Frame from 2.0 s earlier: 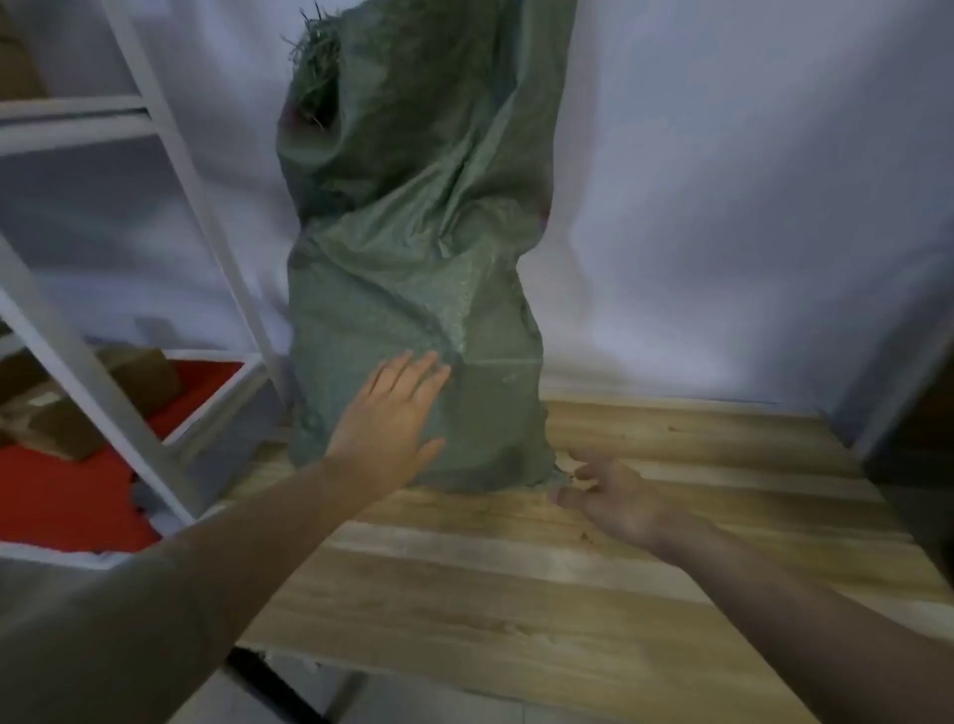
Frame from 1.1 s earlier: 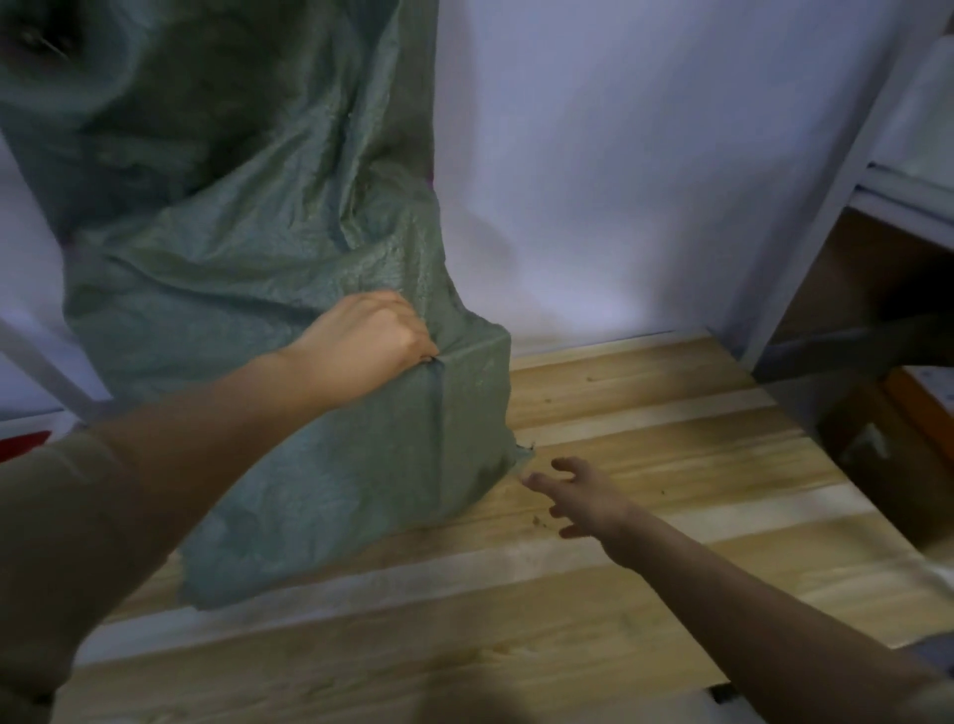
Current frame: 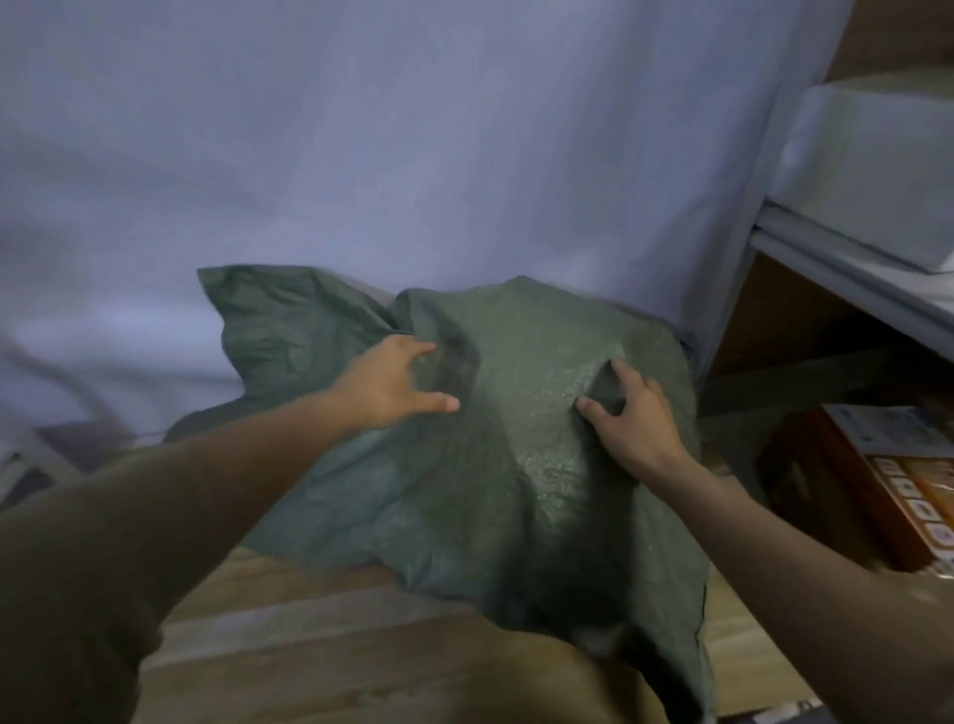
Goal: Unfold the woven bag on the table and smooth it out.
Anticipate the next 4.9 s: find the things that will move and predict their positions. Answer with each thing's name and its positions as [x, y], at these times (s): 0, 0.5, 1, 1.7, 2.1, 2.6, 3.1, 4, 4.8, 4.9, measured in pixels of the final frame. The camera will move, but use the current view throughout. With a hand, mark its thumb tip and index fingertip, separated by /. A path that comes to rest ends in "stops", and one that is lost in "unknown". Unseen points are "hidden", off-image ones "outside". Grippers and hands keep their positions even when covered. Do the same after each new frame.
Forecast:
green woven sack: [470, 440] [478, 447] [513, 461] [390, 427] [182, 423] [108, 415] [182, 355] [267, 243] [193, 155] [198, 119]
left hand: [466, 409]/[428, 349] [529, 455]/[535, 433] [450, 357]/[450, 352] [432, 512]/[376, 342] outside outside outside [80, 77]/[68, 84] outside outside
right hand: [578, 399]/[614, 360] [673, 543]/[693, 561] [638, 535]/[643, 539] [426, 323]/[440, 344] [150, 268]/[175, 259] [256, 247]/[257, 153] [232, 188]/[247, 167] [308, 72]/[310, 58] outside outside

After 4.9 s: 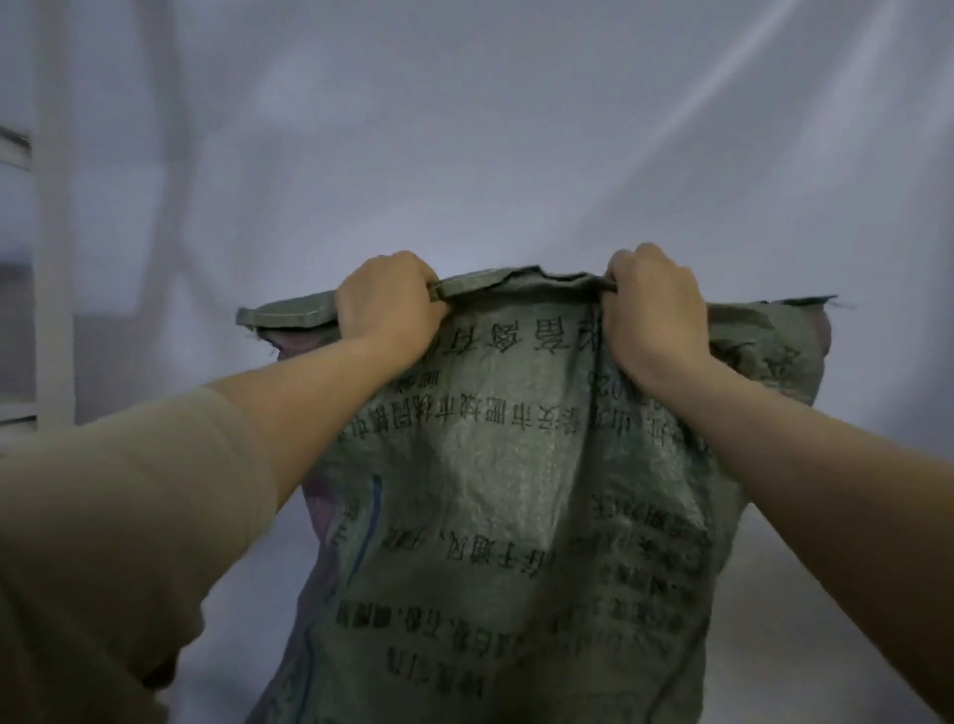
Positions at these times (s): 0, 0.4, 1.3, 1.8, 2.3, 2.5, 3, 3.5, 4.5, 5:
green woven sack: [522, 500] [538, 496] [548, 564] [532, 566] [507, 563] [507, 530] [535, 501] [500, 574] [491, 587] [499, 553]
left hand: [447, 300]/[431, 308] [455, 304]/[450, 323] [479, 374]/[459, 383] [405, 383]/[373, 352] [375, 410]/[374, 426] [406, 352]/[415, 365] [487, 312]/[497, 322] [466, 418]/[461, 430] [401, 444]/[300, 429] [435, 391]/[418, 401]
right hand: [625, 283]/[616, 293] [638, 308]/[630, 314] [607, 426]/[621, 401] [690, 420]/[685, 436] [630, 403]/[635, 432] [662, 349]/[657, 367] [642, 307]/[640, 324] [609, 410]/[602, 420] [612, 504]/[612, 462] [611, 380]/[614, 393]

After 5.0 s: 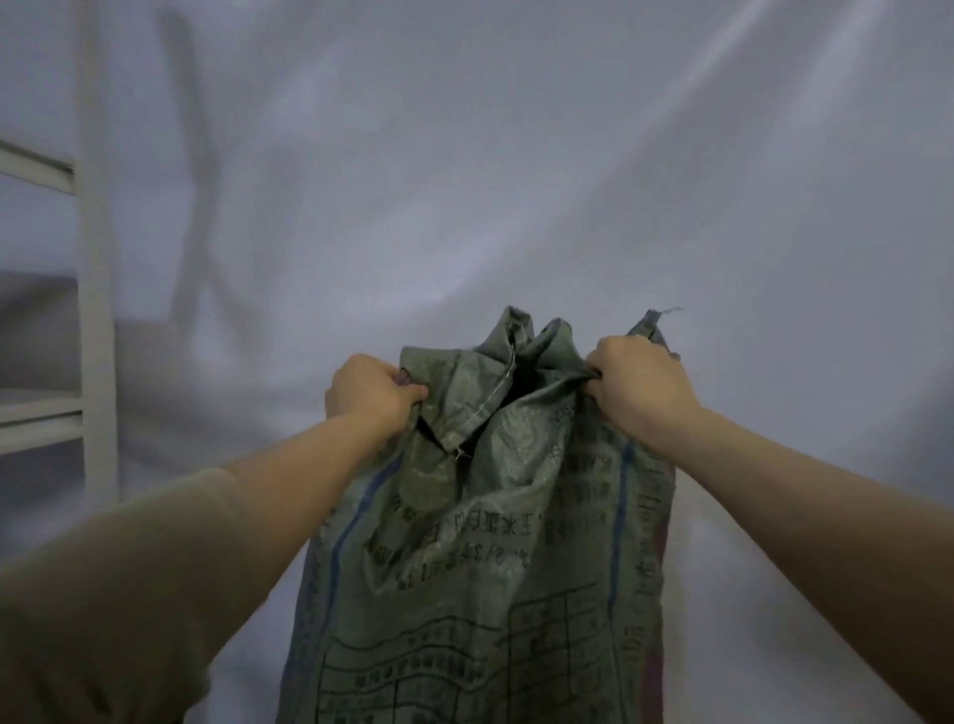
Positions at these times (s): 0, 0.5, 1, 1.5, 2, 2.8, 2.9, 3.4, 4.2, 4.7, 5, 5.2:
green woven sack: [484, 545] [496, 560] [495, 507] [521, 515] [526, 536] [529, 599] [527, 603] [521, 641] [517, 656] [505, 637] [503, 626] [504, 623]
left hand: [426, 386]/[410, 396] [426, 415]/[414, 422] [436, 332]/[422, 337] [449, 347]/[438, 355] [452, 390]/[442, 395] [534, 485]/[510, 487] [501, 477]/[498, 488] [571, 560]/[537, 505] [503, 511]/[479, 508] [485, 490]/[470, 478] [480, 465]/[469, 451] [484, 470]/[500, 409]
right hand: [601, 373]/[603, 387] [608, 420]/[615, 427] [638, 323]/[632, 339] [616, 351]/[622, 370] [615, 384]/[628, 396] [561, 401]/[579, 414] [556, 419]/[579, 431] [526, 524]/[539, 470] [543, 503]/[535, 490] [610, 530]/[622, 528] [608, 507]/[615, 513] [611, 505]/[615, 511]

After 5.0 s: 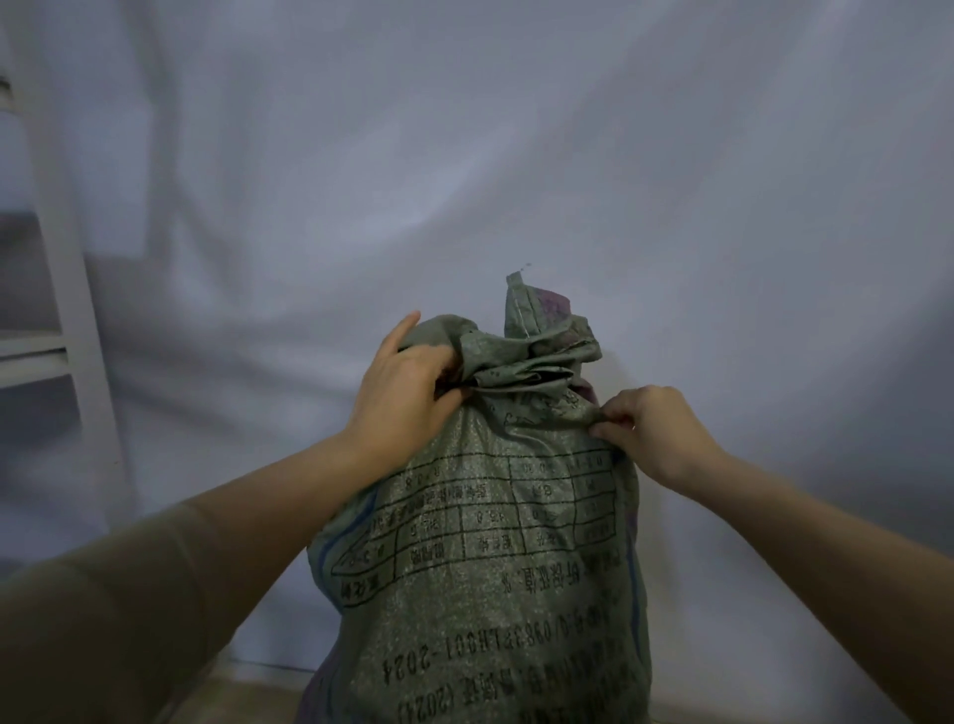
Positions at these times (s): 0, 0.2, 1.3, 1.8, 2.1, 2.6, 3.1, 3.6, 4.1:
green woven sack: [489, 534] [489, 531] [477, 437] [488, 466] [471, 463] [458, 493] [466, 482] [478, 440] [488, 386]
left hand: [464, 386]/[453, 373] [467, 390]/[481, 328] [429, 241]/[426, 238] [435, 321]/[430, 309] [397, 346]/[414, 344] [374, 402]/[397, 396] [422, 388]/[381, 358] [412, 331]/[415, 335] [404, 260]/[403, 267]
right hand: [594, 425]/[600, 431] [596, 422]/[600, 429] [591, 277]/[583, 288] [573, 356]/[594, 308] [569, 382]/[595, 326] [514, 395]/[566, 329] [557, 306]/[544, 308] [584, 267]/[571, 273] [586, 210]/[572, 218]

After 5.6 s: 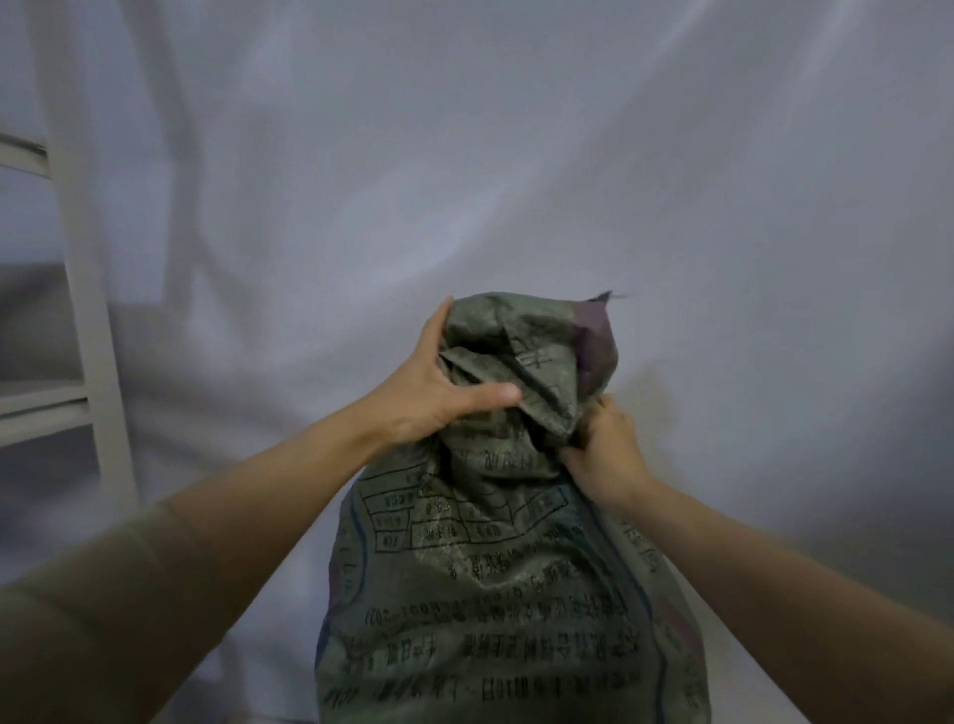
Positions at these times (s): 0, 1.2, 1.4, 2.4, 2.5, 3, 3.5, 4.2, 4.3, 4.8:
green woven sack: [507, 530] [485, 482] [474, 473] [520, 557] [519, 564] [524, 589] [531, 594] [526, 608] [529, 606] [526, 569]
left hand: [524, 402]/[465, 301] [383, 324]/[392, 328] [364, 310]/[378, 315] [542, 445]/[507, 402] [576, 458]/[515, 401] [519, 432]/[492, 428] [568, 489]/[525, 442] [390, 572]/[334, 533] [405, 588]/[356, 540] [360, 472]/[367, 489]
right hand: [560, 443]/[549, 424] [603, 365]/[587, 371] [590, 335]/[574, 344] [586, 387]/[585, 398] [572, 389]/[566, 395] [593, 433]/[619, 428] [529, 426]/[553, 448] [565, 453]/[587, 454] [566, 455]/[584, 450] [580, 434]/[594, 431]

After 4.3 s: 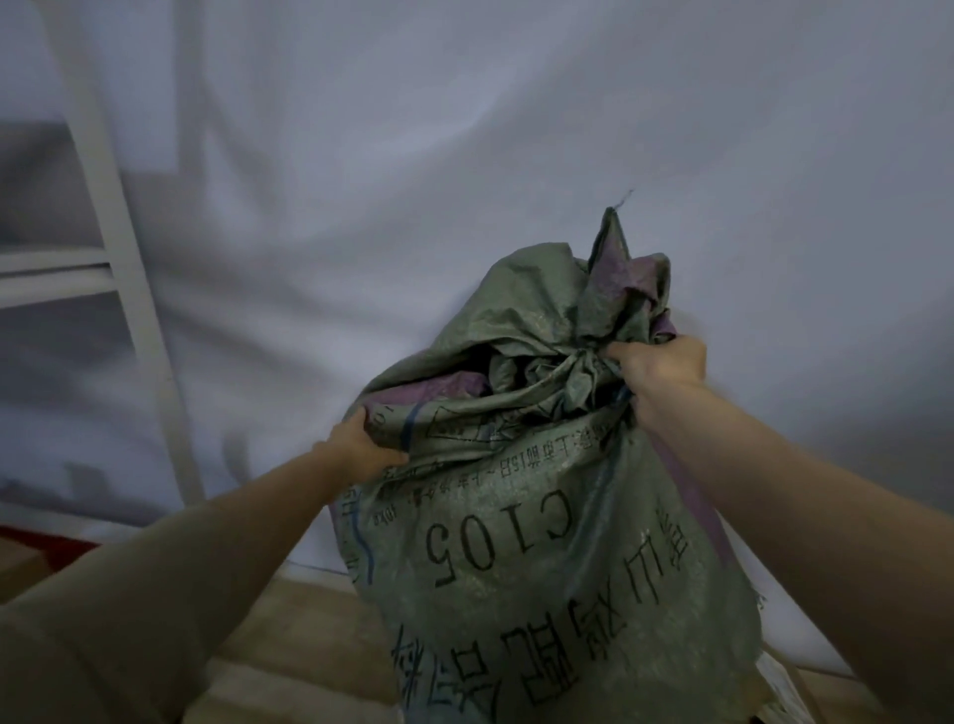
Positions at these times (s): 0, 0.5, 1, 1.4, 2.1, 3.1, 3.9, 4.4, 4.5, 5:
green woven sack: [544, 485] [544, 452] [541, 416] [542, 407] [532, 424] [452, 405] [448, 300] [473, 305] [477, 277] [483, 189]
left hand: [425, 461]/[379, 419] [382, 354]/[389, 371] [407, 300]/[407, 288] [402, 258]/[409, 258] [395, 290]/[399, 287] [324, 304]/[340, 302] [320, 183]/[343, 180] [340, 219]/[362, 215] [333, 184]/[355, 187] [328, 113]/[360, 96]
right hand: [596, 345]/[615, 343] [613, 325]/[630, 321] [607, 301]/[624, 280] [598, 283]/[615, 267] [586, 293]/[604, 274] [509, 268]/[521, 249] [550, 160]/[571, 138] [583, 160]/[608, 137] [595, 132]/[627, 110] [630, 29]/[658, 11]

